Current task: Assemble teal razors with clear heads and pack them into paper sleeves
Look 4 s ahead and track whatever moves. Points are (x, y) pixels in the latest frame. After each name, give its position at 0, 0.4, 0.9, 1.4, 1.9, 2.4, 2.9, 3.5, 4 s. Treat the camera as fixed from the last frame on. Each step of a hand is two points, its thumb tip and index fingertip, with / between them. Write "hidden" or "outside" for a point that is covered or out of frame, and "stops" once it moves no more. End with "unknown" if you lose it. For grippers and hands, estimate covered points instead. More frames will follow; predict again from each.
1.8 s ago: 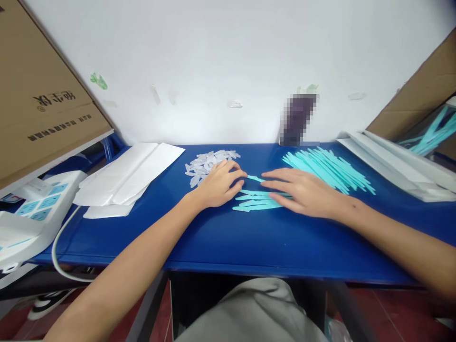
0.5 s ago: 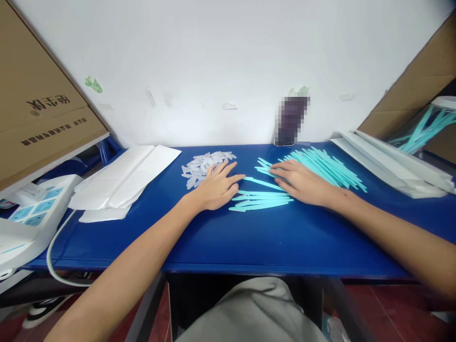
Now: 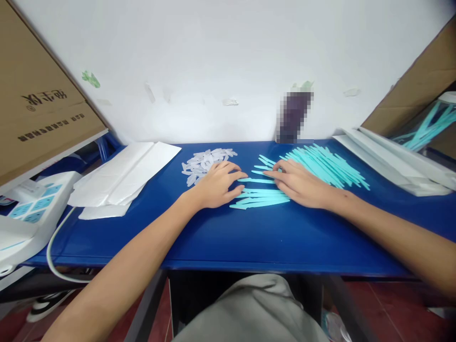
teal razor: (258, 204) (258, 204) (258, 204) (258, 204) (258, 204) (258, 204) (258, 204) (259, 210) (278, 227)
clear razor head: hidden hidden hidden hidden hidden hidden (214, 185) (216, 185) (235, 166)
left hand: (244, 186)/(248, 179) (250, 196)/(254, 183) (243, 186)/(249, 180) (242, 187)/(247, 184) (243, 181)/(246, 171) (241, 181)/(244, 169) (215, 162)/(214, 166) (216, 186)/(218, 187) (231, 167)/(232, 167)
right hand: (276, 181)/(263, 177) (272, 185)/(257, 178) (276, 178)/(266, 171) (274, 181)/(265, 170) (273, 177)/(270, 165) (265, 183)/(257, 165) (267, 201)/(264, 198) (267, 208)/(265, 213) (277, 228)/(287, 229)

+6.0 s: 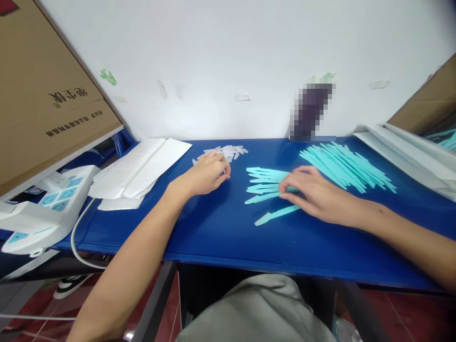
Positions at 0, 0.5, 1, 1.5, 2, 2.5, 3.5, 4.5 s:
teal razor: hidden (277, 176) (279, 175) (280, 183) (274, 199) (276, 207) stops
teal razor: hidden hidden hidden hidden hidden hidden (280, 176) (286, 167)
left hand: (227, 175)/(226, 178) (253, 171)/(250, 164) (264, 179)/(248, 174) (278, 189)/(262, 182) (246, 172)/(248, 170) (226, 173)/(227, 172) (248, 164)/(255, 158) (266, 168)/(258, 162)
right hand: (283, 195)/(284, 197) (289, 182)/(285, 181) (294, 176)/(286, 176) (287, 185)/(277, 184) (280, 199)/(275, 202) (279, 200)/(273, 199) (292, 179)/(290, 180) (299, 170)/(296, 172)

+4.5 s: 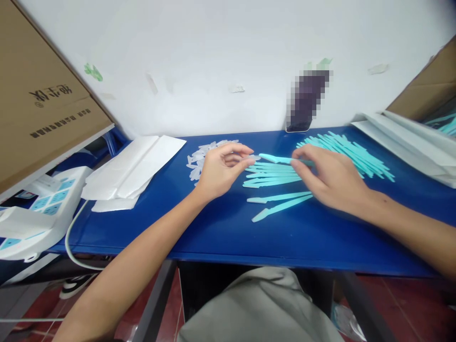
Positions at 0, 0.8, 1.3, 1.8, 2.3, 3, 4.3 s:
teal razor: (282, 160) (276, 176) (272, 195) stops
teal razor: hidden hidden hidden hidden hidden (273, 183) (271, 168)
left hand: (260, 162)/(252, 155) (273, 178)/(261, 178) (256, 203)/(249, 197) (261, 210)/(240, 197) (242, 167)/(233, 175) (221, 168)/(225, 166) (256, 169)/(255, 172)
right hand: (295, 162)/(292, 165) (286, 177)/(283, 178) (277, 200)/(273, 198) (276, 201)/(274, 199) (280, 184)/(272, 183) (278, 184)/(282, 185) (284, 174)/(277, 173)

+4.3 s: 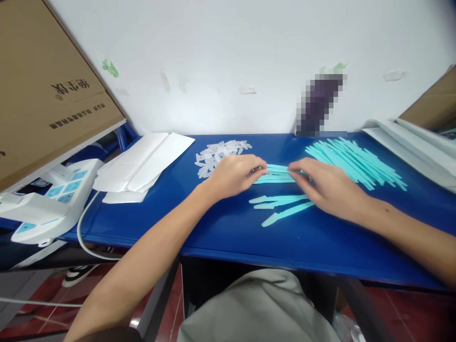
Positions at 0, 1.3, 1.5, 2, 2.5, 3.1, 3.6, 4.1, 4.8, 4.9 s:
teal razor: (279, 170) (278, 193) stops
small bunch of teal razors: hidden (279, 182) (280, 181) (280, 175) (280, 169) (285, 163) (286, 160) (283, 170) (284, 162) (284, 162)
clear razor head: hidden (241, 173) (242, 172) (240, 172) (245, 165) (255, 155) (257, 155) (264, 168) hidden hidden
left hand: (265, 170)/(263, 173) (238, 172)/(241, 175) (238, 171)/(240, 172) (236, 171)/(238, 175) (245, 166)/(248, 167) (257, 154)/(251, 158) (259, 157)/(254, 155) (266, 169)/(263, 167) (237, 169)/(233, 172) (245, 175)/(238, 175)
right hand: (293, 176)/(285, 175) (291, 184)/(280, 181) (291, 185)/(283, 181) (293, 178)/(284, 176) (294, 173)/(287, 173) (299, 166)/(289, 165) (300, 166)/(291, 164) (296, 173)/(284, 171) (295, 169)/(285, 165) (295, 170)/(286, 164)

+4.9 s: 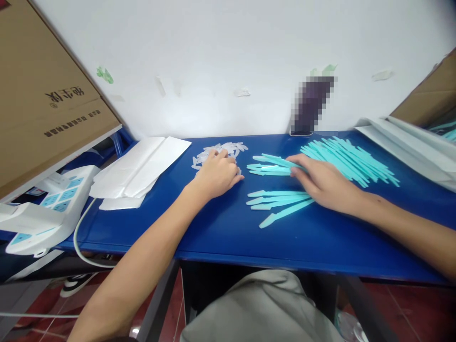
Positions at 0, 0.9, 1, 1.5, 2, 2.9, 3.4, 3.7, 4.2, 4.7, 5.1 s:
small bunch of teal razors: (280, 162) (281, 163) (281, 163) (282, 163) (278, 165) (277, 170) (278, 168) (279, 167) (279, 168) (275, 184) (271, 191)
clear razor head: hidden hidden hidden hidden hidden (236, 144) (252, 150) (254, 156) (257, 158) hidden hidden
left hand: (242, 176)/(235, 177) (256, 169)/(254, 172) (256, 167)/(255, 170) (260, 167)/(258, 171) (227, 160)/(230, 160) (241, 142)/(239, 135) (255, 151)/(249, 151) (257, 157)/(250, 148) (259, 161)/(252, 153) (242, 147)/(233, 163) (226, 150)/(216, 162)
right hand: (291, 170)/(282, 164) (293, 170)/(286, 166) (294, 169)/(287, 165) (293, 171)/(286, 167) (287, 172)/(283, 166) (287, 173)/(289, 175) (289, 171)/(289, 172) (289, 171)/(290, 171) (288, 172)/(288, 173) (284, 184)/(277, 183) (281, 193)/(277, 191)

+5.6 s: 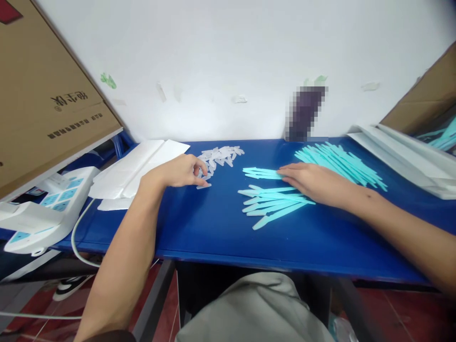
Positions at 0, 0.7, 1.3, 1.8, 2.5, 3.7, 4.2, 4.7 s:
few teal razor handles: (269, 174) (273, 176) (275, 172) (272, 163) (278, 152) (275, 158) (276, 155) (272, 156)
teal razor: hidden hidden hidden (271, 166) (273, 162) (272, 170) (277, 185) (277, 185)
clear razor head: (204, 186) (238, 172) (238, 167) (234, 157) (247, 162) (258, 169) (264, 186) (264, 186)
left hand: (208, 186)/(205, 179) (237, 174)/(239, 175) (240, 169)/(241, 167) (240, 159)/(235, 156) (248, 164)/(244, 162) (231, 173)/(233, 173) (226, 172)/(233, 172) (236, 147)/(234, 148)
right hand: (285, 178)/(276, 174) (287, 179)/(282, 181) (289, 175)/(287, 180) (289, 165)/(285, 170) (295, 158)/(293, 165) (289, 164)/(292, 171) (290, 163)/(293, 170) (290, 165)/(289, 171)

